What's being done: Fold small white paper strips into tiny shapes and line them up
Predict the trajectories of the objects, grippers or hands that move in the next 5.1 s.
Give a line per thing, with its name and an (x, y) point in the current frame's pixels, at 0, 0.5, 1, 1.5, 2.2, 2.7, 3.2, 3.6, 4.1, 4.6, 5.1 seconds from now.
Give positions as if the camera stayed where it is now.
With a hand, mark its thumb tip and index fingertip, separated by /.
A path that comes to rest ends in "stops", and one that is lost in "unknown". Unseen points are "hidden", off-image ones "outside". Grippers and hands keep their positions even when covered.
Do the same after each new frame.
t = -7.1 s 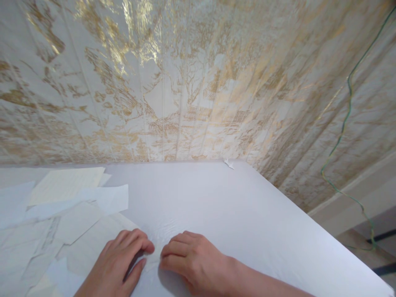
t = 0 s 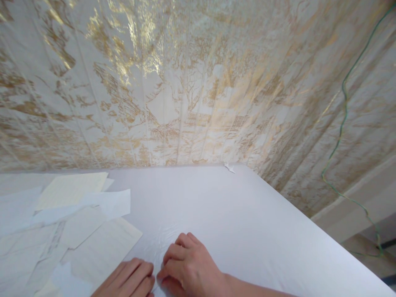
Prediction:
small folded white paper: (155, 282) (155, 280) (156, 278) (155, 278) (158, 275) (154, 276) (153, 274) (154, 272) (154, 269) (146, 266) (138, 269)
right hand: (159, 282)/(161, 283) (159, 280)/(161, 279) (163, 276)/(163, 280) (162, 295)/(167, 292) outside outside/(157, 290) outside (156, 282)/(157, 285) (153, 279)/(157, 276) (155, 264)/(150, 273) (148, 264)/(151, 278)

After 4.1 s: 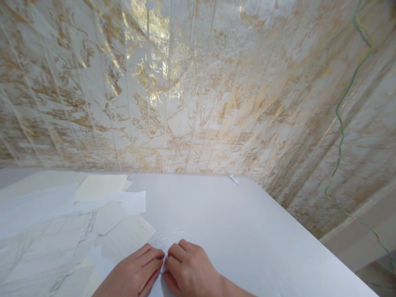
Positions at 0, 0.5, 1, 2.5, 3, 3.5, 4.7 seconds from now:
small folded white paper: (165, 262) (159, 257) (154, 257) (158, 253) (160, 258) (160, 259) (160, 266)
left hand: (158, 270)/(166, 271) (158, 252)/(154, 264) (158, 242)/(151, 260) unknown
right hand: (163, 272)/(167, 269) (166, 257)/(162, 263) (161, 255)/(164, 267) (162, 250)/(168, 260) (157, 260)/(160, 253) (165, 254)/(169, 256) (169, 258)/(165, 259)

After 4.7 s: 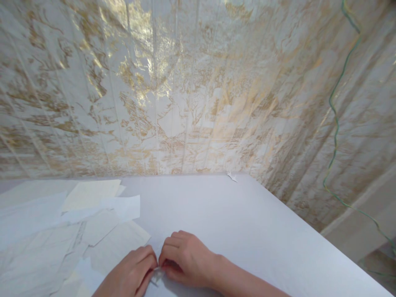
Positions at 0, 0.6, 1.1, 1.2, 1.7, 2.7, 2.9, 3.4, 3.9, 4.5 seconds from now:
small folded white paper: (156, 275) (158, 270) (155, 270) (155, 271) (154, 273) (153, 248) (151, 255) (152, 256) (153, 252) (149, 255)
left hand: (154, 268)/(158, 278) (160, 261)/(158, 271) (159, 259)/(159, 267) (158, 259)/(158, 267) (161, 256)/(158, 259) (162, 249)/(168, 251) (163, 253)/(170, 257) (162, 253)/(168, 253) (158, 247)/(164, 260) (158, 248)/(160, 259)
right hand: (165, 266)/(161, 266) (164, 264)/(166, 263) (159, 270)/(162, 263) (158, 272)/(160, 262) (155, 268)/(161, 260) (157, 252)/(156, 246) (156, 253)/(153, 253) (158, 252)/(151, 256) (158, 242)/(159, 241) (156, 239)/(162, 246)

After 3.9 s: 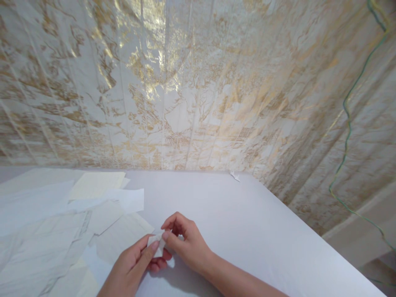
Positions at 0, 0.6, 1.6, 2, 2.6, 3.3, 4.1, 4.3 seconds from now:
small folded white paper: (157, 244) (154, 247) (156, 254) (159, 250) (159, 251) (164, 241) (168, 251) (169, 254)
left hand: (163, 239)/(167, 252) (163, 241)/(164, 252) (165, 241)/(167, 250) (168, 245)/(169, 254) (167, 243)/(169, 251) (164, 244)/(168, 241) unknown
right hand: (162, 235)/(163, 234) (161, 232)/(166, 239) (160, 234)/(166, 238) (161, 233)/(166, 237) (155, 241)/(166, 239) (168, 220)/(172, 232) (174, 217)/(171, 214) (178, 229)/(174, 227)

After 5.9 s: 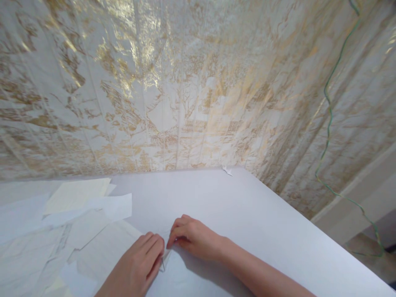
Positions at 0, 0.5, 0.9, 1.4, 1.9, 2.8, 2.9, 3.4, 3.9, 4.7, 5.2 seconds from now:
small folded white paper: (165, 258) (163, 256) (162, 255) (162, 255) (161, 255) (154, 242) (155, 242) (155, 248) (159, 248) (158, 241) (158, 239)
left hand: (159, 254)/(165, 260) (163, 247)/(162, 257) (161, 247)/(161, 255) (161, 243)/(163, 253) (163, 245)/(162, 254) (163, 239)/(168, 242) (163, 240)/(167, 243) (170, 246)/(170, 249) (164, 239)/(169, 245) (158, 236)/(159, 254) (158, 237)/(157, 257)
right hand: (175, 243)/(168, 252) (167, 252)/(166, 251) (168, 248)/(166, 248) (162, 256)/(163, 249) (161, 253)/(164, 248) (162, 243)/(165, 242) (161, 242)/(166, 243) (161, 243)/(156, 250) (160, 240)/(149, 245) (157, 232)/(164, 238) (161, 224)/(167, 229)

